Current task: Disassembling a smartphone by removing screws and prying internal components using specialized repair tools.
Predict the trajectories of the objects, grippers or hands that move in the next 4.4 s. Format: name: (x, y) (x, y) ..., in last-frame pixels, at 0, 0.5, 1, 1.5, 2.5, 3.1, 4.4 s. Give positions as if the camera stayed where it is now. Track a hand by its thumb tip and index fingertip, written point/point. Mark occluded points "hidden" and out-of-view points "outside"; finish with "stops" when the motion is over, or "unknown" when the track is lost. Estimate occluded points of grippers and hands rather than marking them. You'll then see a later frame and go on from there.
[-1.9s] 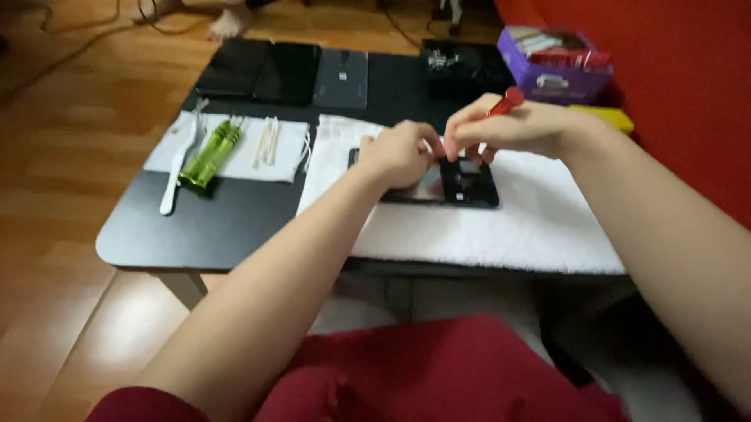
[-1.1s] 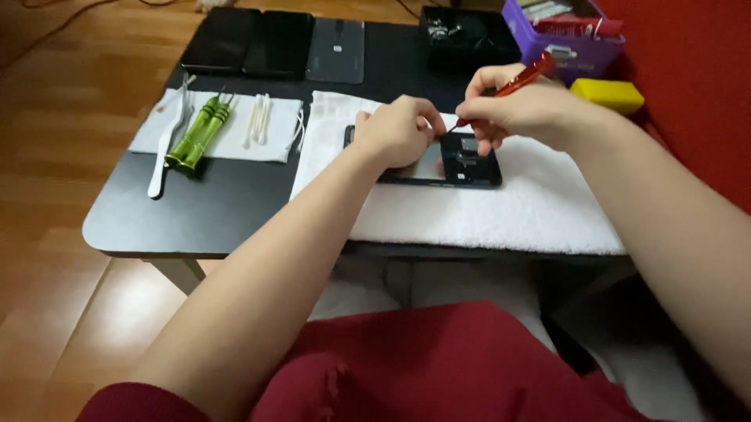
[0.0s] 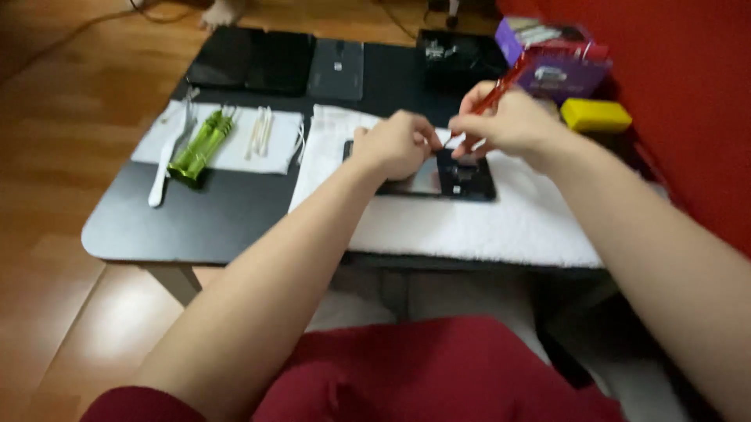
left hand: (419, 142)/(438, 153) (417, 140)/(439, 153) (414, 142)/(436, 152) (422, 148)/(433, 151) (412, 147)/(422, 136) stops
right hand: (450, 125)/(463, 118) (450, 118)/(461, 117) (452, 94)/(456, 122) (451, 127)/(460, 125) (449, 111)/(475, 133) (464, 136)/(448, 138) (463, 143)/(448, 153)

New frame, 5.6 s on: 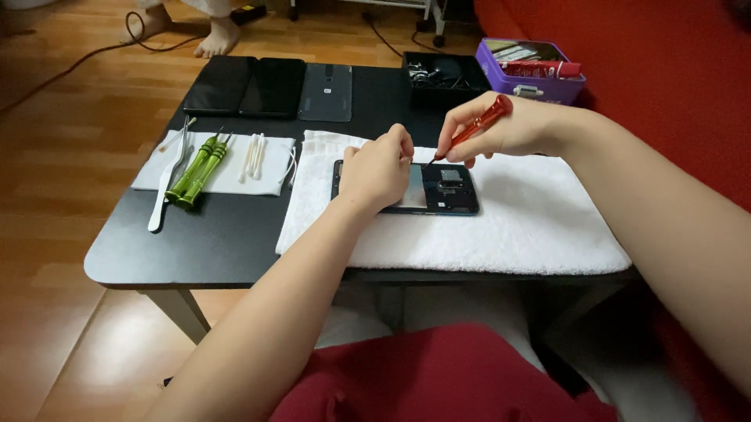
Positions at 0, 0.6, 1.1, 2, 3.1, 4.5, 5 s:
red precision screwdriver: (473, 130) (476, 123) (474, 130) (478, 121) (509, 180) (494, 180) (494, 180)
silver metal tweezers: (168, 175) (168, 175) (168, 175) (168, 175) (168, 175) (151, 161) (326, 117)
left hand: (402, 162)/(410, 156) (402, 160)/(411, 157) (403, 162)/(411, 160) (404, 163)/(412, 159) (403, 161)/(409, 143) (159, 142)/(144, 142) (321, 126)/(321, 129)
right hand: (446, 163)/(442, 157) (442, 130)/(436, 147) (446, 160)/(438, 154) (441, 134)/(455, 153) (498, 179)/(482, 181) (518, 178)/(489, 184) (428, 203)/(414, 154)

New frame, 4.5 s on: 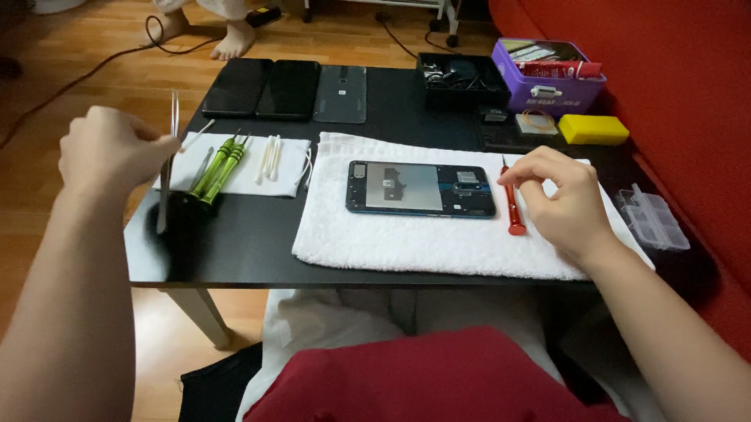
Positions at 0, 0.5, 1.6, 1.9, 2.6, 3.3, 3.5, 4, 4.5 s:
silver metal tweezers: (168, 162) (337, 119) (546, 209) (518, 214) (498, 222) (491, 223) (491, 226) (549, 229) (667, 253)
left hand: (175, 143)/(161, 143) (333, 127)/(332, 131) (403, 157)/(408, 148) (407, 163)/(409, 157) (406, 165)/(407, 157) (405, 165)/(408, 158) (405, 164)/(408, 158) (405, 165)/(406, 158) (403, 156)/(409, 166)
right hand: (531, 180)/(502, 186) (438, 204)/(425, 156) (507, 178)/(488, 164) (482, 202)/(483, 200) (468, 214)/(471, 212) (462, 211)/(466, 211) (463, 210)/(465, 211) (511, 195)/(511, 194) (645, 232)/(643, 229)

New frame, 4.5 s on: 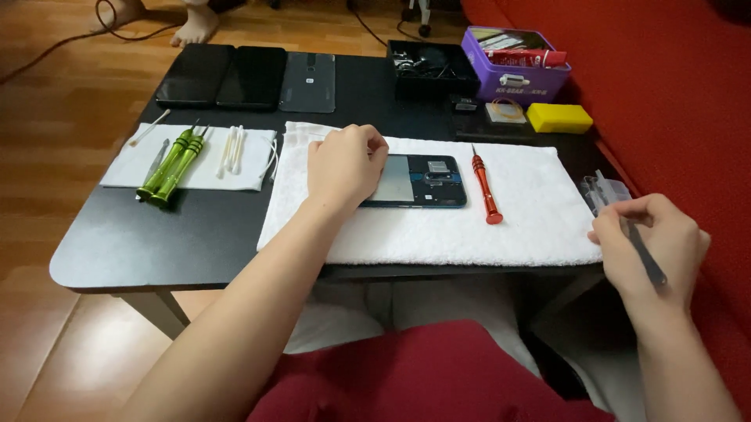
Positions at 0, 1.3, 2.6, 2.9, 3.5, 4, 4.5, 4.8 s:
red precision screwdriver: (485, 188) (485, 188) (485, 188) (485, 179) (473, 133) (436, 97) (447, 108) (441, 113)
silver metal tweezers: (631, 234) (422, 179) (139, 178) stops
left hand: (377, 145)/(384, 155) (382, 146)/(382, 145) (152, 151)/(138, 140) (161, 149)/(143, 144) (347, 142)/(349, 139) (371, 157)/(373, 156) (363, 154)/(371, 150) (361, 153)/(370, 151)
right hand: (611, 215)/(609, 212) (399, 158)/(402, 163) (479, 177)/(470, 177) (477, 183)/(477, 172) (476, 128)/(452, 118) (416, 92)/(408, 101) (449, 90)/(421, 120) (413, 103)/(419, 116)

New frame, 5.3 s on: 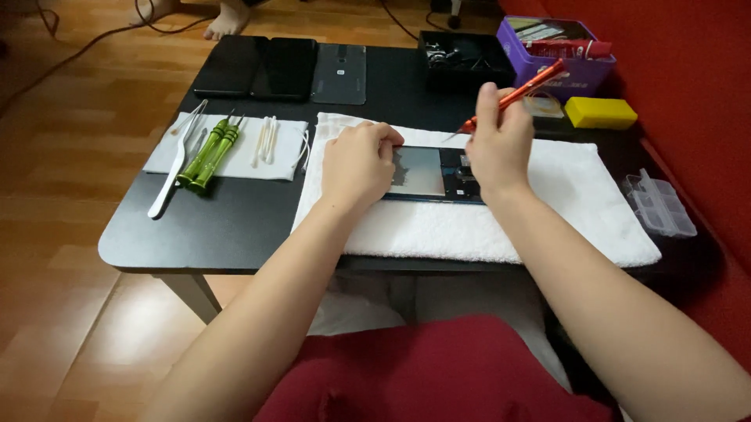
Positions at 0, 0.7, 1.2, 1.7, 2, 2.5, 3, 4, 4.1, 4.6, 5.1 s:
red precision screwdriver: (508, 101) (484, 106) (469, 102) (471, 98) (466, 103) (461, 104) (454, 103) (456, 103) (467, 102) (467, 105) (463, 98)
left hand: (383, 146)/(396, 142) (383, 146)/(396, 142) (391, 147)/(397, 144) (433, 149)/(435, 151) (433, 153)/(441, 154) (450, 156)/(447, 147) (441, 159)/(440, 151) (451, 153)/(443, 143) (449, 154)/(443, 148) (448, 156)/(442, 152) (456, 152)/(443, 148)
right hand: (490, 81)/(477, 103) (460, 100)/(457, 121) (446, 105)/(445, 125) (447, 110)/(442, 122) (443, 115)/(445, 98) (437, 113)/(441, 114) (439, 116)/(437, 97) (443, 115)/(448, 120) (452, 115)/(447, 121) (439, 113)/(466, 114) (449, 111)/(445, 107)

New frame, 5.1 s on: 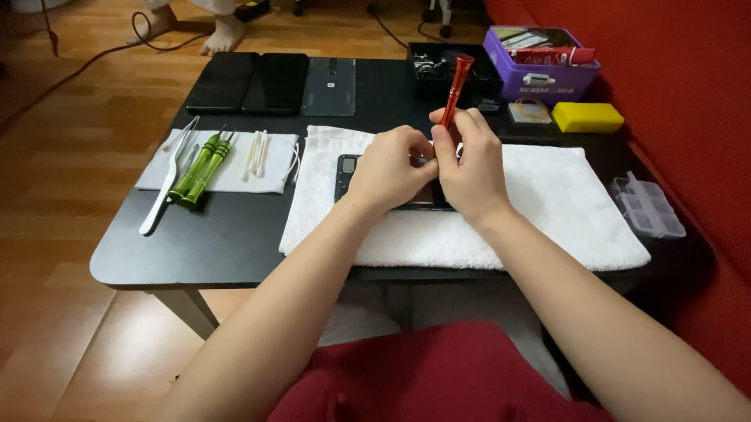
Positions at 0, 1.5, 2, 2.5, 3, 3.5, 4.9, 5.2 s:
red precision screwdriver: (449, 110) (448, 111) (458, 111) (456, 110) (464, 112) stops
left hand: (445, 163)/(432, 159) (430, 165)/(433, 162) (431, 168)/(430, 164) (420, 161)/(430, 159) (418, 165)/(427, 148) (418, 167)/(424, 141) (418, 163)/(427, 156) (415, 164)/(427, 153)
right hand: (436, 122)/(432, 119) (436, 127)/(432, 130) (434, 127)/(461, 135) (440, 129)/(456, 131) (449, 145)/(435, 150) (437, 145)/(451, 153) (426, 151)/(450, 157) (435, 160)/(443, 154)

